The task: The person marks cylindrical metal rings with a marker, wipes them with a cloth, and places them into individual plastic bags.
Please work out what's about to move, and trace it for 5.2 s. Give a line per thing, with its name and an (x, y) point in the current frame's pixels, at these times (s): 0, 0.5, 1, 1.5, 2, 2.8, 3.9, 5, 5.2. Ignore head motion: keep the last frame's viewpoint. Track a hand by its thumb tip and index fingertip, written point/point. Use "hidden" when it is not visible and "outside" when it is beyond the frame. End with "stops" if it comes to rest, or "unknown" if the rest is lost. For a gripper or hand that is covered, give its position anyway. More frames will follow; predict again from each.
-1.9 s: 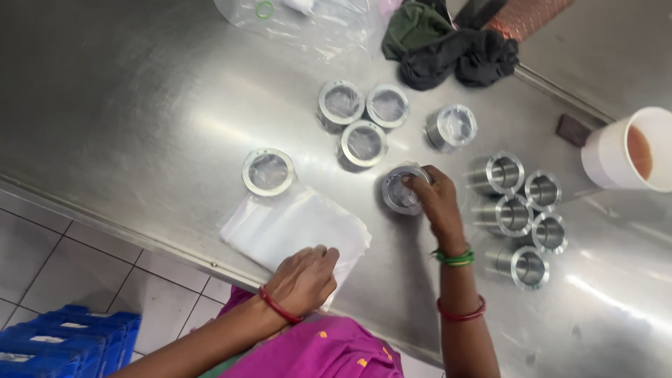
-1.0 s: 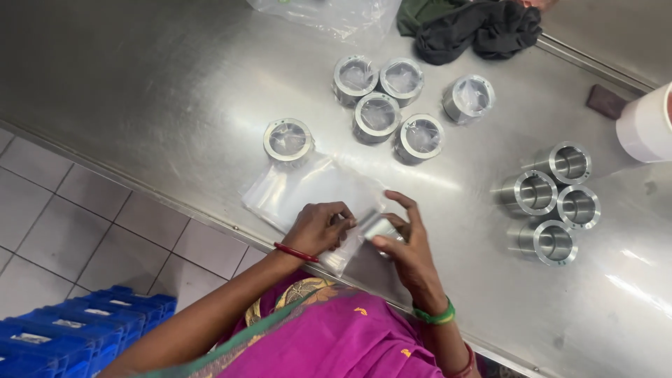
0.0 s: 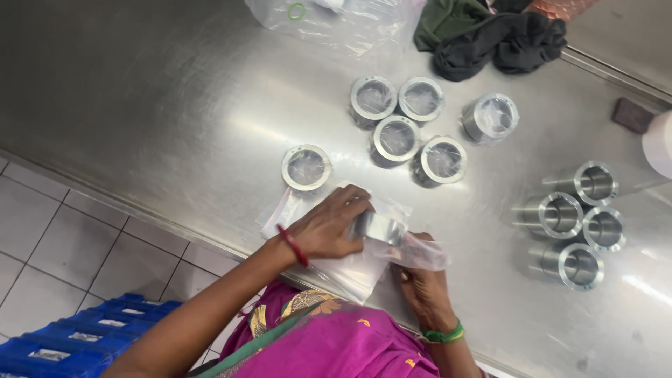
metal ring: (380, 228) (426, 260) (477, 171) (484, 163) stops
metal ring: (554, 214) (554, 214) (554, 214) (512, 231) (398, 247) (405, 274) (491, 232) (516, 140) (516, 140)
metal ring: (590, 183) (590, 183) (590, 183) (590, 183) (590, 183) (590, 183) (590, 183) (396, 259) (362, 251)
clear plastic bag: (401, 239) (428, 263) (477, 172) (487, 162) stops
clear plastic bag: hidden hidden hidden hidden (364, 261) (427, 285) (490, 232) (517, 140) (517, 140)
clear plastic bag: hidden hidden hidden hidden hidden hidden hidden (347, 254) (343, 270)
left hand: (365, 246)/(371, 209) (425, 286)/(413, 250) (352, 254)/(348, 244) (369, 255)/(367, 248) (369, 232)/(364, 234) (398, 282)/(399, 246) (378, 293)/(376, 250) (362, 234)/(354, 236) (348, 227)/(340, 230)
right hand: (396, 254)/(400, 244) (410, 260)/(424, 242) (484, 151)/(484, 154) (470, 236)/(514, 211) (388, 249)/(411, 214) (399, 269)/(409, 253) (508, 210)/(517, 210) (381, 259)/(402, 219) (367, 243)/(386, 222)

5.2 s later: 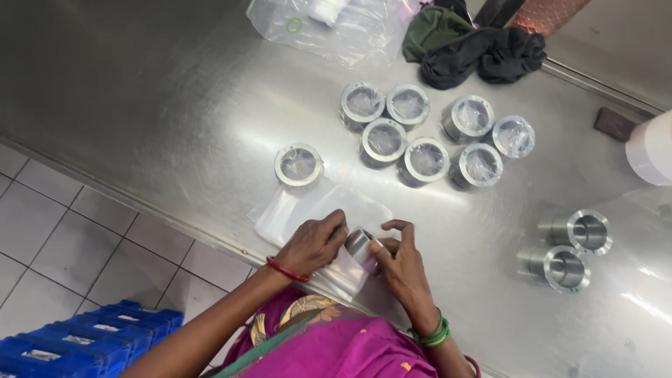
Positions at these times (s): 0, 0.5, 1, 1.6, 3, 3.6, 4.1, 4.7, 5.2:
metal ring: (363, 247) (358, 240) (405, 238) (479, 225) (509, 186) stops
metal ring: (583, 231) (583, 231) (583, 231) (583, 231) (358, 234) (367, 238) (405, 243) (455, 211) (467, 213)
metal ring: (560, 268) (560, 268) (560, 268) (560, 268) (560, 268) (560, 268) (560, 268) (560, 268) (474, 272)
clear plastic bag: (344, 262) (365, 247) (406, 250) (479, 225) (511, 186) stops
clear plastic bag: hidden hidden hidden hidden (338, 263) (390, 248) (404, 245) (455, 212) (469, 212)
left hand: (350, 228)/(341, 231) (396, 271)/(393, 255) (400, 251)/(393, 223) (362, 274)/(364, 245) (349, 217)/(341, 218) (358, 247)/(365, 215) (415, 266)/(400, 232) (357, 246)/(355, 241) (363, 240)/(351, 237)
right hand: (368, 243)/(386, 224) (384, 260)/(394, 232) (406, 272)/(412, 252) (486, 212)/(487, 220) (369, 220)/(391, 208) (389, 256)/(393, 242) (391, 269)/(416, 241) (468, 200)/(486, 193) (446, 270)/(493, 250)

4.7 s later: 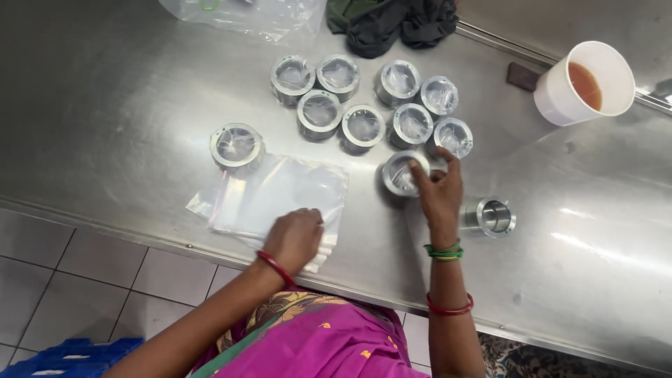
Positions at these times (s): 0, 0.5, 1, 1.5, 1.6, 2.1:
metal ring: (490, 216) (428, 230) (305, 209) (327, 219) (336, 219) (401, 237)
clear plastic bag: hidden hidden (304, 243) (363, 226) (372, 228) (398, 234)
left hand: (319, 228)/(317, 224) (324, 221)/(312, 219) (301, 215)/(291, 215) (337, 245)/(346, 205) (325, 236)/(335, 200) (406, 256)/(385, 226)
right hand: (416, 167)/(432, 158) (407, 236)/(445, 209) (322, 221)/(342, 192) (355, 235)/(359, 220) (362, 239)/(367, 227) (379, 265)/(405, 238)

